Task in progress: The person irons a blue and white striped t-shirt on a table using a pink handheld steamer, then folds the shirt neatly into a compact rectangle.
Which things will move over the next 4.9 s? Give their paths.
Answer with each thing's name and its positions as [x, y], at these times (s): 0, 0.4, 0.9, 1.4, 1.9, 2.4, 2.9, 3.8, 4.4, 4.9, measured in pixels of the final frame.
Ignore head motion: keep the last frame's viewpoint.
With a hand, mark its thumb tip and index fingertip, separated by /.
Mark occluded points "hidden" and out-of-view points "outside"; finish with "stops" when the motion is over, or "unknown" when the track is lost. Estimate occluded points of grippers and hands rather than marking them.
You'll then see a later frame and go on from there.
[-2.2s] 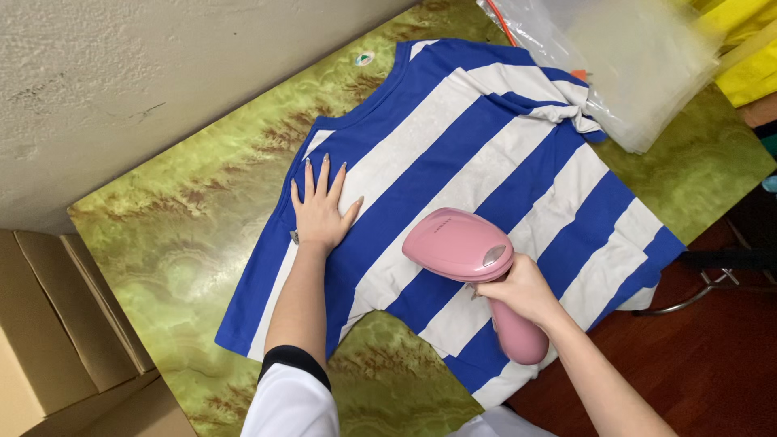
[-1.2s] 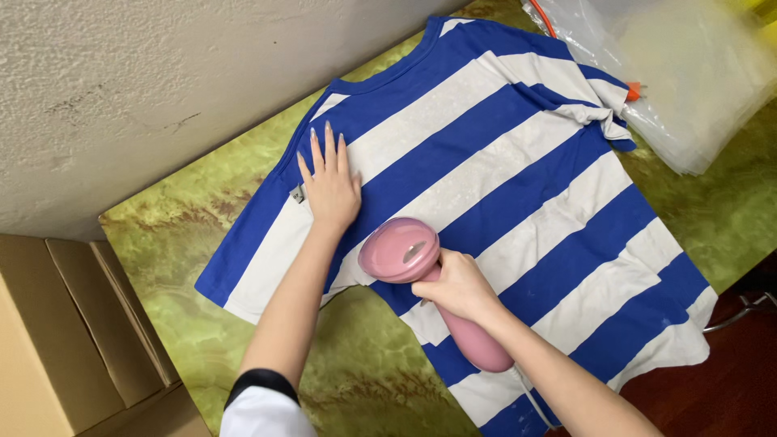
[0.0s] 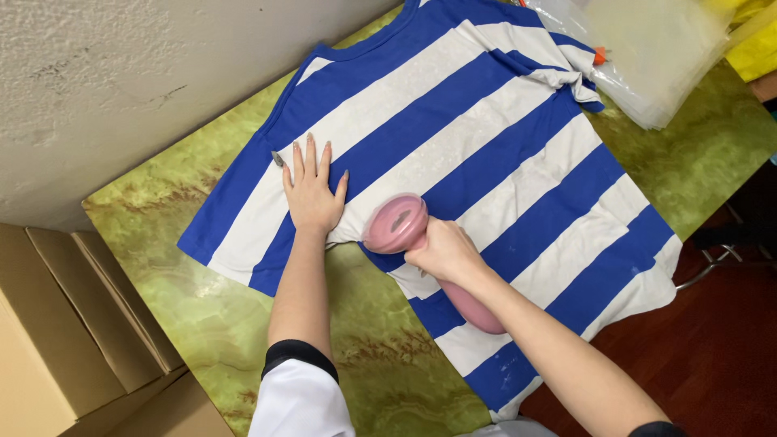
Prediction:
pink handheld steamer: [409, 233] [495, 314] [430, 267] [529, 358] [476, 319] [546, 403] [481, 322] [497, 347] [555, 401] [510, 335]
left hand: [348, 172]/[329, 142] [346, 172]/[328, 141] [380, 192]/[368, 158] [412, 236]/[404, 204] [434, 263]/[424, 227] [432, 259]/[426, 225] unknown
right hand: [404, 255]/[418, 237] [503, 341]/[505, 349] [423, 289]/[439, 279] [516, 384]/[527, 380] [464, 343]/[477, 326] [537, 435]/[544, 426] [468, 351]/[478, 334] [491, 370]/[498, 360] [553, 435]/[556, 432] [496, 358]/[506, 364]

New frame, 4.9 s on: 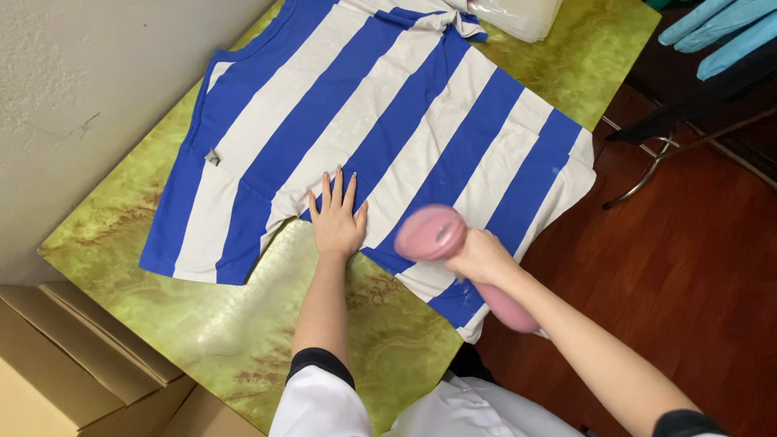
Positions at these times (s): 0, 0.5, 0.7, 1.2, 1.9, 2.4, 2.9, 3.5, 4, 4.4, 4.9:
pink handheld steamer: [447, 240] [498, 244] [444, 180] [364, 141] [442, 185] [397, 164] [464, 196] [508, 229] [439, 175] [515, 223] [443, 182]
left hand: [366, 203]/[356, 176] [369, 204]/[357, 178] [368, 210]/[354, 185] [319, 160]/[315, 135] [320, 146]/[313, 125] [329, 148]/[315, 125] [330, 146]/[314, 123] [364, 156]/[342, 133] stops
right hand: [439, 263]/[451, 267] [498, 270]/[506, 267] [443, 208]/[454, 204] [367, 162]/[377, 163] [446, 206]/[454, 201] [397, 184]/[407, 181] [471, 217]/[473, 214] [520, 247]/[519, 244] [440, 190]/[450, 193] [524, 240]/[527, 238] [448, 202]/[455, 201]

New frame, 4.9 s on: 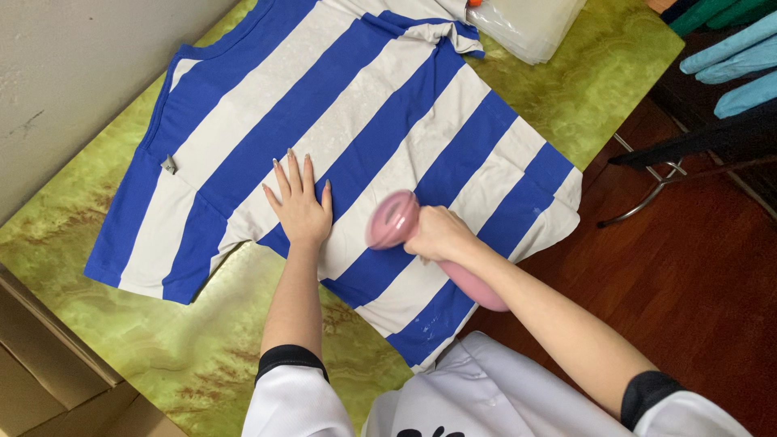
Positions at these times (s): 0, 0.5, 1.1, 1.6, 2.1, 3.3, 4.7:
pink handheld steamer: [404, 226] [479, 277] [491, 284] [473, 271] [520, 301] [383, 140] [513, 210]
left hand: [328, 183]/[308, 156] [328, 183]/[308, 156] [395, 198]/[381, 169] [396, 198]/[381, 169] [396, 197]/[381, 168] [334, 158]/[325, 133] [404, 149]/[398, 125]
right hand: [405, 252]/[416, 246] [489, 300]/[490, 293] [497, 308]/[501, 308] [478, 286]/[484, 282] [523, 327]/[529, 321] [377, 163]/[395, 160] [522, 231]/[522, 232]

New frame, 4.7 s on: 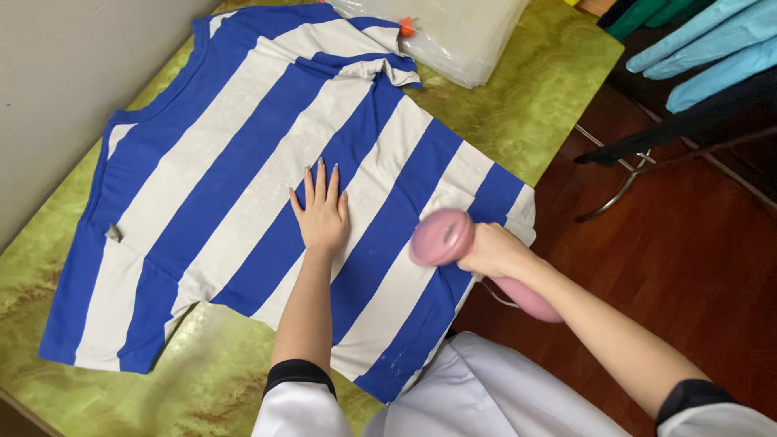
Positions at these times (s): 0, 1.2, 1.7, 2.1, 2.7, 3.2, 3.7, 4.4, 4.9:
pink handheld steamer: [456, 244] [496, 235] [392, 159] [443, 192] [456, 195] [530, 259] [458, 163] [516, 183] [531, 192]
left hand: [346, 192]/[338, 168] [390, 196]/[375, 167] [353, 192]/[350, 164] [353, 183]/[346, 158] [406, 179]/[397, 151] [408, 178]/[402, 152] [407, 180]/[402, 152] [421, 171]/[412, 144] [431, 160]/[431, 135]
right hand: [466, 266]/[469, 264] [501, 260]/[504, 267] [397, 177]/[406, 175] [442, 209]/[452, 219] [451, 214]/[463, 214] [533, 280]/[539, 278] [456, 181]/[466, 177] [509, 205]/[519, 207] [521, 213]/[522, 216]

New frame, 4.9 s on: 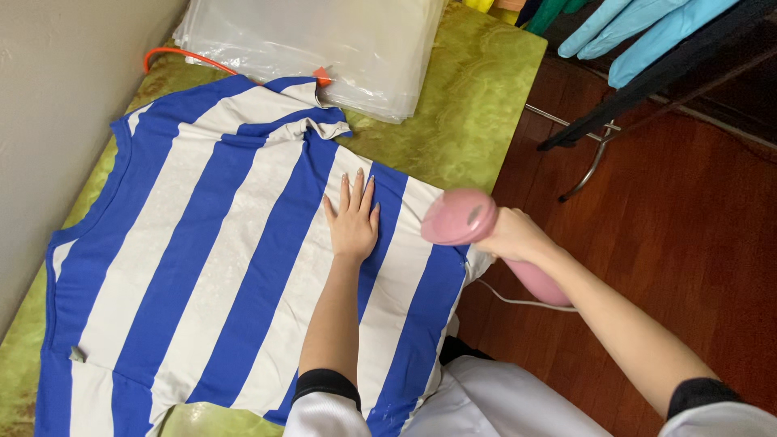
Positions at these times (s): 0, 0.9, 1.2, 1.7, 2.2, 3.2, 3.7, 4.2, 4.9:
pink handheld steamer: [478, 223] [497, 230] [488, 216] [452, 192] [420, 211] [431, 273] [402, 401] [384, 433] [400, 360]
blue and white striped t-shirt: [270, 266] [265, 265] [255, 267] [231, 262] [227, 264] [241, 242] stops
left hand: [378, 205]/[373, 179] [361, 217]/[340, 191] [344, 204]/[322, 178] [312, 185]/[290, 160] [305, 218]/[274, 197] [350, 396]/[317, 396] [374, 424]/[347, 410] outside/[348, 428] outside/[343, 427]
right hand: [472, 247]/[476, 248] [492, 261]/[501, 262] [482, 246]/[492, 246] [454, 221]/[459, 222] [427, 242]/[430, 235] [453, 297]/[455, 285] [434, 402]/[418, 393] [412, 426]/[394, 415] [432, 364]/[414, 351]

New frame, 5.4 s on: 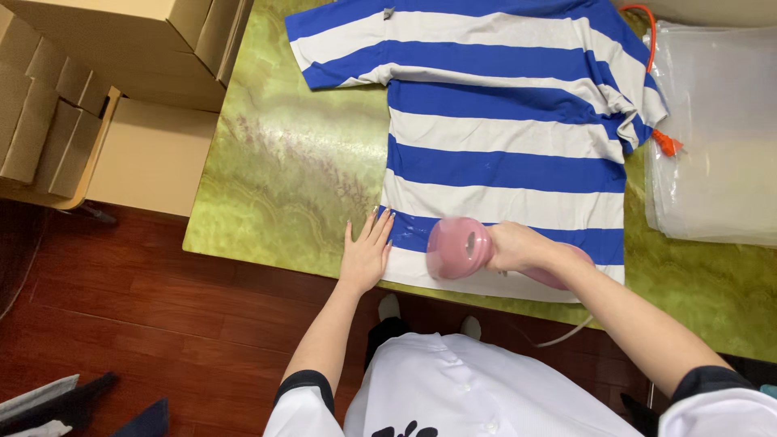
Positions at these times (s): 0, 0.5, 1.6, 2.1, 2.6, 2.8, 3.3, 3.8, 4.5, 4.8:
pink handheld steamer: [476, 248] [460, 245] [535, 242] [532, 245] [616, 268] [601, 260] [615, 263] [599, 257] [671, 278] [603, 260]
left hand: [389, 243]/[394, 217] [392, 243]/[395, 217] [446, 231]/[443, 205] [447, 231]/[443, 205] [448, 231]/[444, 205] [452, 227]/[442, 202] [509, 232]/[505, 204] stops
right hand: [487, 273]/[483, 258] [474, 269]/[470, 252] [547, 268]/[540, 252] [551, 268]/[543, 251] [628, 297]/[613, 279] [617, 286]/[602, 268] [628, 286]/[614, 275] [610, 282]/[600, 264] [681, 306]/[672, 290] [614, 282]/[608, 267]

